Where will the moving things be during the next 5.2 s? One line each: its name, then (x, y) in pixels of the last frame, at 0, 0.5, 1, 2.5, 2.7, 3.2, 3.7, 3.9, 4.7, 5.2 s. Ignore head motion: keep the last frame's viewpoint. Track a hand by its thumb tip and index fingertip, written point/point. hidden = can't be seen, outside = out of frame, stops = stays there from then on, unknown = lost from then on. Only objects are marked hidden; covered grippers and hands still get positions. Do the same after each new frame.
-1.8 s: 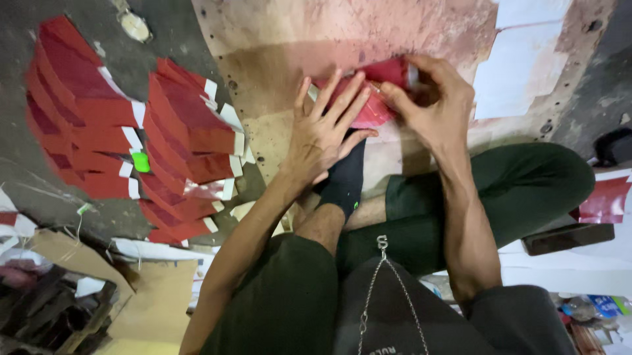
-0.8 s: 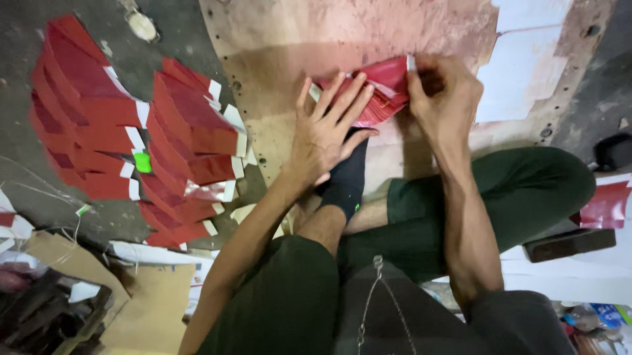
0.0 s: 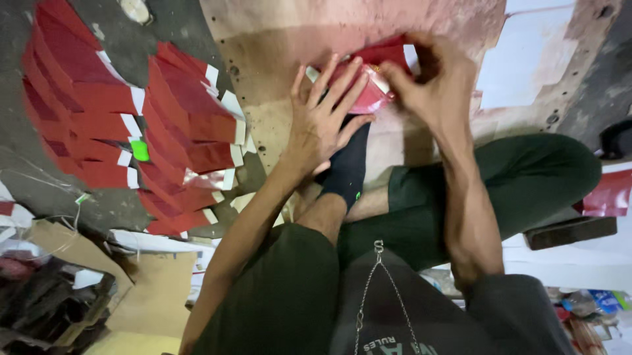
stack of glossy red carton blanks: (369, 77) (369, 76) (370, 76) (362, 56) (362, 64) (362, 55) (363, 59) (364, 62) (360, 68) (368, 60)
left hand: (370, 125)/(363, 81) (371, 121)/(364, 76) (372, 115)/(363, 70) (366, 108)/(353, 63) (368, 109)/(356, 63) (365, 107)/(350, 61) (366, 108)/(355, 62) (363, 108)/(353, 61) (362, 101)/(349, 55) (363, 97)/(352, 50)
right hand: (397, 68)/(411, 49) (396, 60)/(407, 43) (395, 53)/(405, 39) (381, 49)/(395, 27) (381, 49)/(396, 27) (377, 50)/(394, 29) (382, 49)/(395, 27) (380, 47)/(396, 29) (368, 54)/(389, 30) (381, 33)/(396, 13)

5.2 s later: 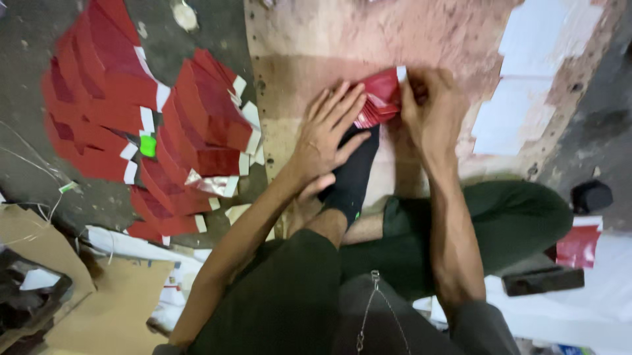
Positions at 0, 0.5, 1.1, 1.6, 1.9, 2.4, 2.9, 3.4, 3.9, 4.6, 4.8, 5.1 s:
stack of glossy red carton blanks: (377, 98) (384, 99) (385, 72) (381, 70) (381, 69) (369, 73) (357, 81) (358, 78) (363, 84) (363, 80) (365, 85) (385, 85)
left hand: (368, 129)/(365, 87) (370, 129)/(368, 88) (375, 112)/(372, 68) (373, 109)/(370, 64) (371, 108)/(368, 64) (365, 110)/(362, 67) (361, 116)/(355, 74) (361, 115)/(349, 76) (362, 118)/(351, 82) (359, 120)/(347, 84) (360, 115)/(348, 83) (374, 117)/(373, 76)
right hand: (391, 78)/(405, 65) (398, 80)/(409, 64) (400, 59)/(413, 40) (398, 56)/(412, 34) (389, 56)/(408, 31) (387, 53)/(404, 33) (382, 61)/(393, 42) (371, 71)/(385, 47) (365, 84)/(379, 67) (374, 79)/(385, 63) (374, 79)/(388, 60) (383, 98)/(381, 74)

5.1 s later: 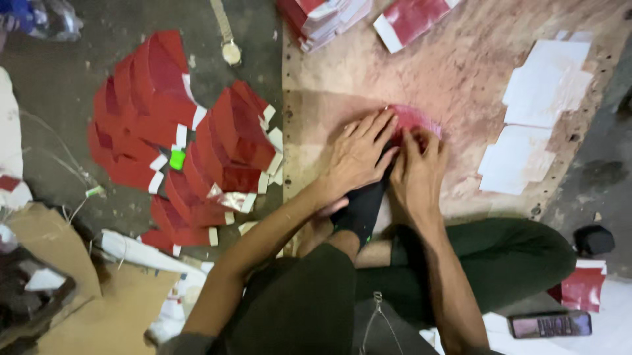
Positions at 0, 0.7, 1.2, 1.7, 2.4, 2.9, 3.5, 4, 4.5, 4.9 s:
stack of glossy red carton blanks: (407, 122) (425, 117) stops
stack of glossy red carton blanks: (413, 19) (413, 19) (419, 10) (424, 3) (423, 0) outside (401, 139) (406, 142) (412, 126) (423, 132)
left hand: (391, 149)/(394, 112) (422, 92)/(428, 60) unknown
right hand: (402, 133)/(402, 112) (467, 131)/(484, 118) (471, 115)/(486, 105) (459, 94)/(472, 87) (453, 18)/outside (447, 125)/(456, 112) (407, 146)/(413, 144) (396, 156)/(404, 159) (425, 154)/(436, 152) (455, 134)/(457, 125)

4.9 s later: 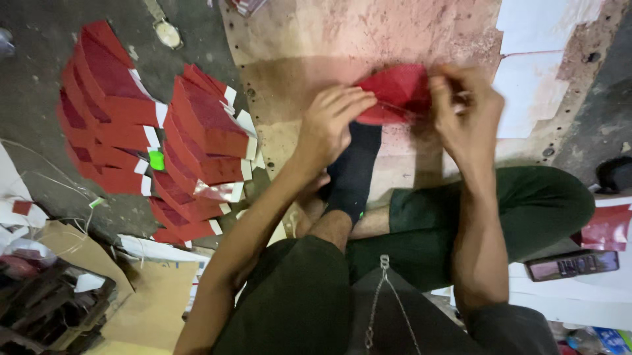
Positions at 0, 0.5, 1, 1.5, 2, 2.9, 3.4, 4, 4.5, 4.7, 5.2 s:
stack of glossy red carton blanks: (393, 95) (384, 100) (381, 96) (375, 96) (405, 78) (353, 84) (369, 86) (378, 81) stops
left hand: (347, 112)/(374, 87) (359, 126)/(372, 93) (367, 129)/(368, 91) (356, 125)/(362, 90) (387, 113)/(390, 80) (344, 125)/(336, 85) (356, 123)/(354, 85) (361, 118)/(357, 78) (365, 116)/(363, 78) stops
right hand: (440, 81)/(441, 69) (405, 90)/(425, 70) (412, 78)/(421, 67) (415, 82)/(420, 54) (430, 74)/(436, 59) (379, 61)/(384, 51) (378, 88)/(395, 79) (402, 59)/(411, 52) (403, 64)/(407, 51) (406, 60)/(414, 48) (397, 66)/(406, 53)

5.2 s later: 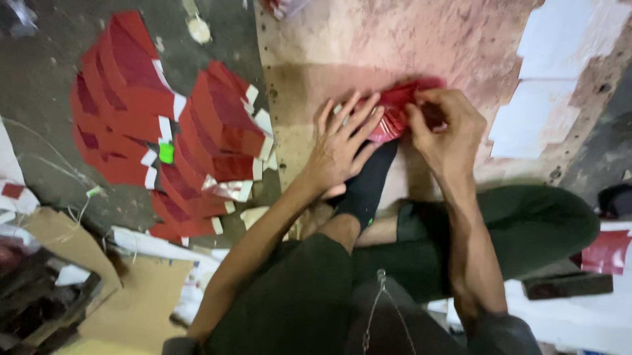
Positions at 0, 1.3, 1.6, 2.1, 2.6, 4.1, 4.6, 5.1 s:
stack of glossy red carton blanks: (393, 111) (388, 111) (390, 112) (386, 113) (385, 111) (382, 108) stops
left hand: (377, 142)/(380, 106) (370, 143)/(377, 109) (373, 144)/(373, 105) (373, 143)/(374, 105) (371, 141)/(369, 102) (369, 138)/(371, 109) (370, 139)/(368, 106) (366, 141)/(366, 106)
right hand: (413, 95)/(423, 85) (408, 100)/(422, 88) (415, 95)/(421, 86) (404, 96)/(411, 85) (409, 97)/(411, 87) (379, 116)/(407, 84) (396, 101)/(400, 90) (387, 103)/(399, 86)

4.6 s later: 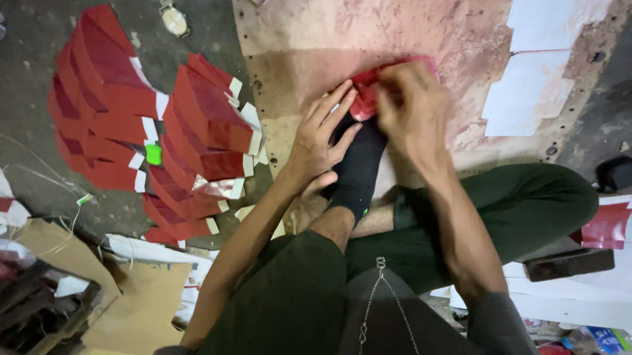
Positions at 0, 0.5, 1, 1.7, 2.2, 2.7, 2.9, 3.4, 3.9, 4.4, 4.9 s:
stack of glossy red carton blanks: (367, 94) (365, 92) (364, 86) (365, 82) (363, 82) (364, 81) (369, 80) (400, 73) (396, 74) (389, 76) (400, 88)
left hand: (357, 123)/(353, 87) (354, 125)/(351, 88) (349, 118)/(350, 87) (346, 114)/(346, 84) (343, 111)/(345, 86) (341, 110)/(348, 87) (340, 109)/(346, 82) (370, 108)/(371, 69) (385, 116)/(381, 79) (397, 87)/(401, 24) (385, 86)/(392, 72)
right hand: (382, 80)/(386, 68) (372, 83)/(384, 64) (369, 87)/(380, 64) (380, 67)/(377, 55) (378, 71)/(376, 58) (372, 68)/(376, 48) (355, 92)/(379, 52) (381, 106)/(380, 77) (423, 78)/(444, 66) (406, 79)/(425, 40) (417, 76)/(432, 45)

